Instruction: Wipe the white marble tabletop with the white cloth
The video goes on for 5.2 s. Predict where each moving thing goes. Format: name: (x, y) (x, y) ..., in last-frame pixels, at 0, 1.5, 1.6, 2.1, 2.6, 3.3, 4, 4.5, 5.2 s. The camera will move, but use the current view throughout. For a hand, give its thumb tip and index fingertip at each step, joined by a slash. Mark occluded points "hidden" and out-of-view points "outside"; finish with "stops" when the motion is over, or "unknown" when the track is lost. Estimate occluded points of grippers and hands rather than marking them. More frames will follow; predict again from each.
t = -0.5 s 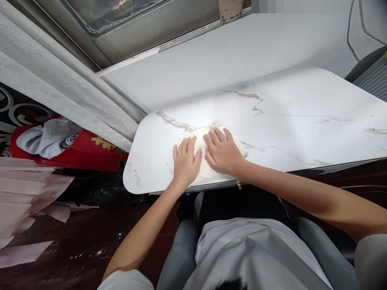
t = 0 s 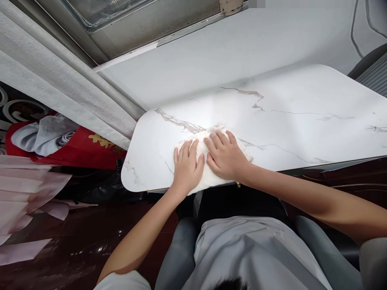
white cloth: (207, 159) (198, 112) (197, 111) (198, 110) (198, 109) (198, 109) (205, 121) (219, 142) (233, 153)
left hand: (199, 155)/(198, 142) (191, 107)/(192, 102) (191, 106)/(192, 101) (190, 105)/(192, 101) (190, 105)/(192, 100) (190, 105)/(192, 100) (197, 114)/(199, 108) (210, 134)/(209, 124) (225, 146)/(224, 133)
right hand: (207, 154)/(205, 142) (197, 104)/(197, 101) (196, 103)/(197, 101) (195, 100)/(196, 99) (198, 101)/(196, 101) (199, 101)/(197, 100) (207, 112)/(204, 109) (220, 134)/(217, 125) (231, 147)/(227, 133)

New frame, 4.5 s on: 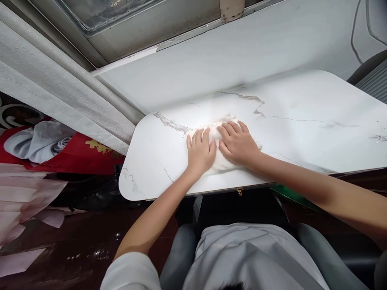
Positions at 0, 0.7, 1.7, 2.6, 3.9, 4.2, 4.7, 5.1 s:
white cloth: (220, 148) (235, 160) (227, 106) (227, 100) (268, 158) (270, 158) (265, 123) (259, 105)
left hand: (211, 141)/(210, 130) (226, 153)/(226, 139) (219, 100)/(221, 95) (218, 94)/(221, 91) (263, 149)/(258, 134) (266, 149)/(263, 134) (260, 118)/(258, 108) (253, 99)/(252, 92)
right hand: (221, 140)/(218, 131) (233, 155)/(229, 139) (226, 93)/(225, 97) (221, 91)/(223, 89) (272, 150)/(264, 136) (273, 148)/(264, 135) (265, 116)/(259, 108) (257, 96)/(256, 93)

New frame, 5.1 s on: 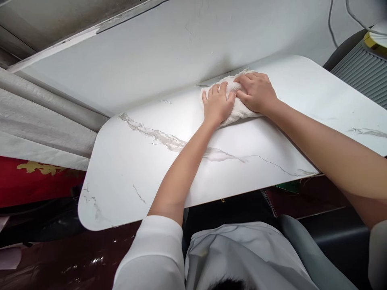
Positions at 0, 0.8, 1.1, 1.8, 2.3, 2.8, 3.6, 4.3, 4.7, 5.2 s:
white cloth: (236, 99) (232, 90) (231, 89) (230, 87) (235, 94) (251, 126) (289, 153) (276, 97) (277, 78) (280, 73)
left hand: (229, 93)/(229, 85) (225, 81)/(224, 75) (231, 76)/(225, 73) (224, 76)/(224, 71) (227, 89)/(225, 81) (245, 117)/(239, 105) (291, 153)/(282, 130) (272, 89)/(270, 81) (275, 72)/(272, 65) (274, 65)/(273, 57)
right hand: (234, 90)/(233, 85) (233, 79)/(229, 74) (231, 77)/(230, 73) (231, 76)/(228, 70) (232, 85)/(231, 82) (253, 114)/(245, 106) (294, 148)/(279, 126) (279, 85)/(272, 79) (282, 70)/(275, 62) (284, 60)/(277, 57)

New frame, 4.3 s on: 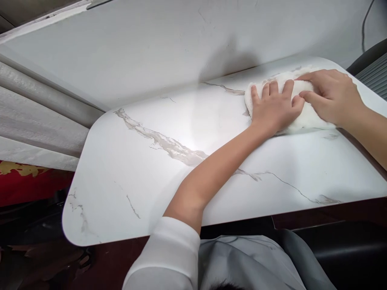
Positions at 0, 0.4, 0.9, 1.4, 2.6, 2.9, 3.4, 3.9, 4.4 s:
white cloth: (294, 105) (297, 83) (300, 77) (301, 72) (329, 97) (359, 135) (373, 170) (337, 177) (288, 112)
left hand: (293, 95)/(291, 85) (297, 76)/(294, 67) (297, 67)/(294, 57) (297, 61)/(295, 53) (331, 93)/(325, 80) (367, 130)/(360, 111) (382, 168)/(373, 141) (336, 171)/(327, 141) (288, 104)/(287, 90)
right hand: (301, 92)/(292, 83) (305, 74)/(297, 64) (309, 63)/(300, 58) (313, 54)/(307, 50) (341, 89)/(336, 75) (377, 128)/(374, 106) outside (344, 167)/(334, 130) (297, 102)/(289, 88)

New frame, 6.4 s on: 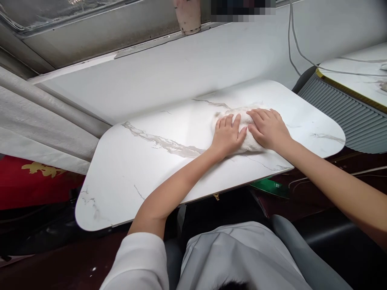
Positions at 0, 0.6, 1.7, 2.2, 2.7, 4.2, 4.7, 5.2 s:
white cloth: (247, 130) (254, 156) (208, 108) (205, 105) (209, 118) (189, 139) (178, 117) (177, 113)
left hand: (245, 128)/(239, 116) (248, 155)/(244, 141) (202, 100)/(205, 98) (201, 98)/(203, 95) (206, 115)/(204, 108) (183, 132)/(184, 124) (173, 112)/(175, 108) (171, 106)/(174, 104)
right hand: (250, 125)/(246, 114) (255, 150)/(250, 135) (208, 100)/(207, 97) (206, 97)/(206, 96) (211, 114)/(210, 105) (189, 130)/(187, 123) (177, 110)/(178, 107) (173, 105)/(177, 103)

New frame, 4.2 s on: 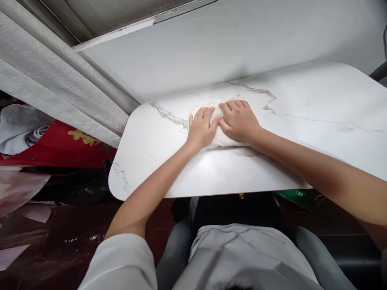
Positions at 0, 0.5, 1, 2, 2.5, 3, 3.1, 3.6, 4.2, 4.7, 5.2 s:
white cloth: (220, 127) (208, 102) (207, 97) (213, 150) (209, 173) (186, 132) (182, 124) (180, 105) (179, 102) (180, 133) (171, 177)
left hand: (214, 119)/(216, 110) (205, 95)/(207, 90) (203, 88)/(205, 85) (206, 144)/(206, 131) (201, 171)/(200, 154) (178, 127)/(181, 117) (177, 120)/(180, 111) (174, 100)/(177, 94) (174, 97)/(177, 91) (171, 128)/(173, 117) (161, 175)/(164, 157)
right hand: (221, 118)/(219, 110) (209, 93)/(209, 90) (205, 86)/(209, 85) (214, 143)/(213, 127) (204, 171)/(204, 148) (184, 125)/(184, 119) (183, 119)/(183, 113) (179, 97)/(180, 95) (177, 94)/(180, 93) (178, 126)/(179, 119) (166, 175)/(166, 156)

